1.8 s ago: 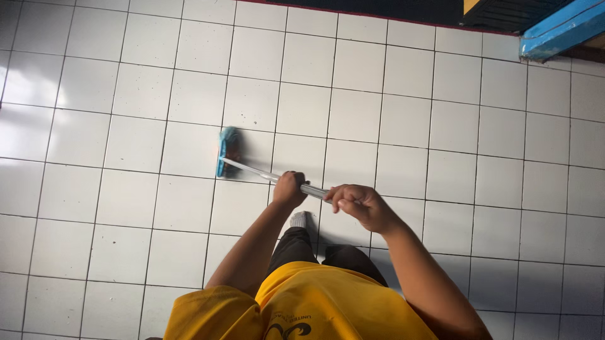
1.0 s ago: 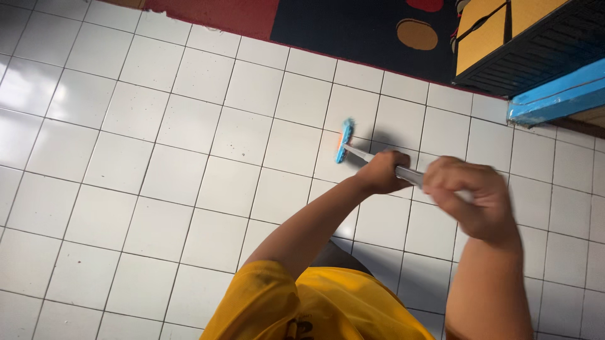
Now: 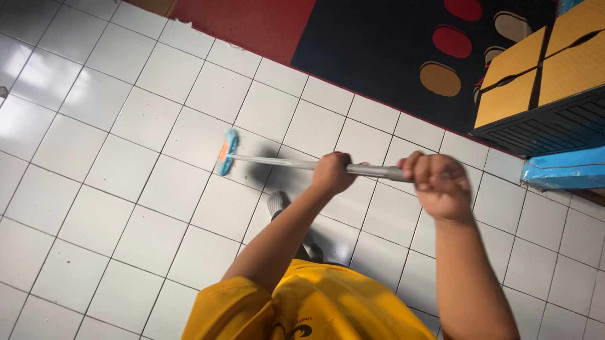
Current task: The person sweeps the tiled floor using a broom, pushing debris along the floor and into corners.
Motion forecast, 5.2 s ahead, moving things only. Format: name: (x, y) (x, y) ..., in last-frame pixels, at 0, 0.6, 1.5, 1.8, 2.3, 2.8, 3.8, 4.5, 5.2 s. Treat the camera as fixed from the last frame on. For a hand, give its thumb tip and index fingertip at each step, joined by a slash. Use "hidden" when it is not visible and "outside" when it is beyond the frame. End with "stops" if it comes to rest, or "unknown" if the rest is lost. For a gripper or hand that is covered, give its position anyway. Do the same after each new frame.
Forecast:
blue broom with gray handle: (304, 164) (289, 101) (260, 36) outside (222, 89) outside (92, 71) outside outside
left hand: (367, 166)/(348, 172) (339, 130)/(333, 131) (330, 36)/(324, 38) (346, 15)/(342, 12) (266, 90)/(260, 97) outside (152, 61)/(147, 69) outside outside
right hand: (435, 181)/(441, 186) (338, 110)/(360, 112) outside outside (283, 58)/(290, 57) outside (134, 10)/(133, 14) outside outside

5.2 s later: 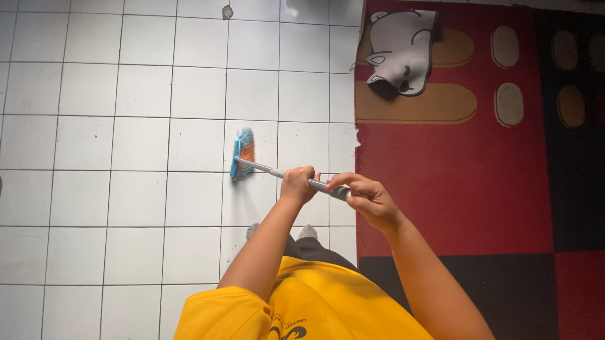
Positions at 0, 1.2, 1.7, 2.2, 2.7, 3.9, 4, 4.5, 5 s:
blue broom with gray handle: (276, 173) (266, 107) (264, 82) (327, 77) (231, 88) (265, 39) (244, 49) (195, 90) (206, 189)
left hand: (319, 173)/(310, 181) (324, 128)/(313, 138) (330, 115)/(321, 111) (374, 119)/(372, 115) (277, 114)/(273, 115) (315, 53)/(309, 62) (293, 61)/(285, 66) (258, 65)/(237, 64) (245, 148)/(237, 155)
right hand: (348, 200)/(363, 209) (320, 112)/(332, 125) (385, 75)/(384, 93) (349, 64)/(361, 85) (290, 95)/(297, 108) (338, 8)/(353, 5) (311, 31)/(325, 28) outside (210, 108)/(224, 110)

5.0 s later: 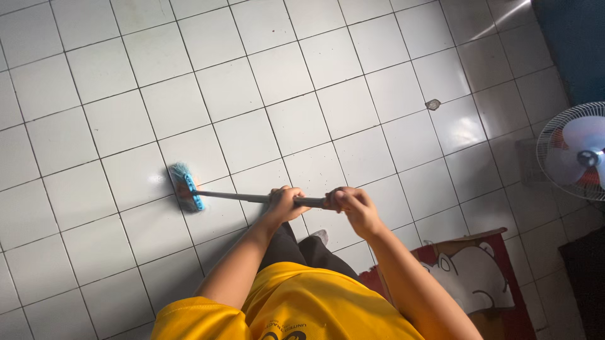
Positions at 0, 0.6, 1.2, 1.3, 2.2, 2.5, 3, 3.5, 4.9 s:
blue broom with gray handle: (258, 198) (320, 98) (223, 124) (205, 137) (305, 9) (258, 13) (194, 74) outside (321, 34)
left hand: (311, 207)/(301, 201) (352, 134)/(341, 133) (302, 147)/(290, 133) (278, 148)/(261, 142) (339, 54)/(345, 48) (330, 38)/(323, 25) (258, 87)/(250, 90) (287, 17)/(278, 18) (352, 80)/(346, 80)
right hand: (336, 194)/(340, 207) (316, 158)/(331, 158) (336, 115)/(349, 119) (293, 123)/(305, 129) (321, 50)/(332, 39) outside (252, 45)/(264, 52) outside (305, 72)/(317, 70)

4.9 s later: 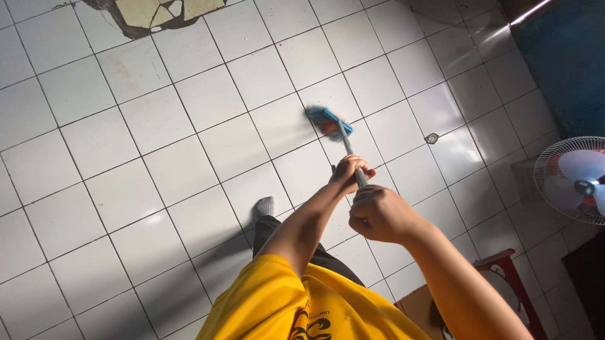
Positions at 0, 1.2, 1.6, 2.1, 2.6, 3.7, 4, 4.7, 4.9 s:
blue broom with gray handle: (348, 147) (342, 192) (314, 130) (165, 142) (188, 115) (168, 73) (214, 19) outside outside
left hand: (374, 171)/(368, 169) (381, 191)/(374, 191) (341, 157)/(333, 156) (242, 147)/(227, 145) (252, 132)/(252, 128) (217, 86)/(219, 85) (270, 49)/(271, 45) outside outside
right hand: (353, 216)/(367, 218) (405, 224)/(414, 232) (322, 220)/(330, 215) (253, 126)/(265, 132) (214, 109)/(236, 120) (229, 42)/(244, 42) outside outside outside

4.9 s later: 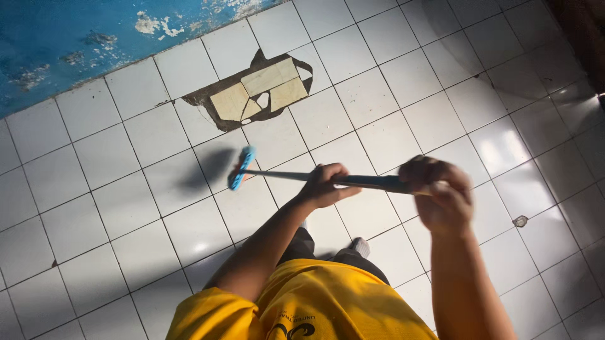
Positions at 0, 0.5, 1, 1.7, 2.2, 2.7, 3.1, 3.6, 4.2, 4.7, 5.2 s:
blue broom with gray handle: (300, 177) (293, 170) (356, 96) (258, 128) (322, 51) (385, 15) (294, 70) (309, 146) (403, 142) (341, 52) (329, 57)
left hand: (355, 192)/(344, 184) (346, 184)/(331, 186) (379, 133)/(371, 129) (295, 132)/(288, 130) (360, 87)/(361, 84) (407, 89)/(405, 82) (324, 118)/(323, 111) (340, 183)/(337, 180) (401, 180)/(397, 176) (373, 118)/(368, 95) (356, 110)/(354, 103)
right hand: (436, 190)/(435, 197) (360, 183)/(374, 195) (363, 158)/(374, 154) (324, 119)/(326, 120) (378, 58)/(385, 66) (421, 55)/(429, 57) (372, 97)/(369, 95) (381, 172)/(374, 185) (364, 189)/(377, 201) (451, 97)/(444, 106) (384, 63)/(379, 66)

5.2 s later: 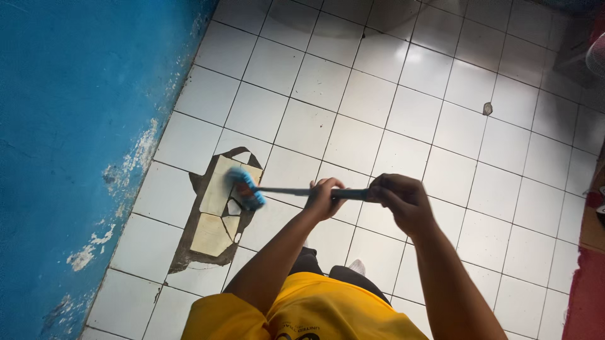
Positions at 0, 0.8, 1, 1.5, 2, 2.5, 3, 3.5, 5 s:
blue broom with gray handle: (301, 192) (300, 136) (246, 151) (281, 110) (298, 48) (179, 102) (173, 90) (211, 14) (241, 98)
left hand: (348, 195)/(340, 190) (364, 149)/(350, 136) (301, 149)/(288, 145) (325, 113)/(324, 111) (327, 67)/(333, 70) (237, 101)/(231, 99) (229, 87)/(225, 90) (262, 44)/(263, 41) (281, 131)/(276, 127)
right hand: (375, 191)/(372, 196) (468, 138)/(458, 147) (353, 117)/(351, 123) (353, 67)/(356, 86) (333, 76)/(343, 74) (252, 35)/(263, 39) (216, 25)/(223, 26) outside (298, 100)/(295, 104)

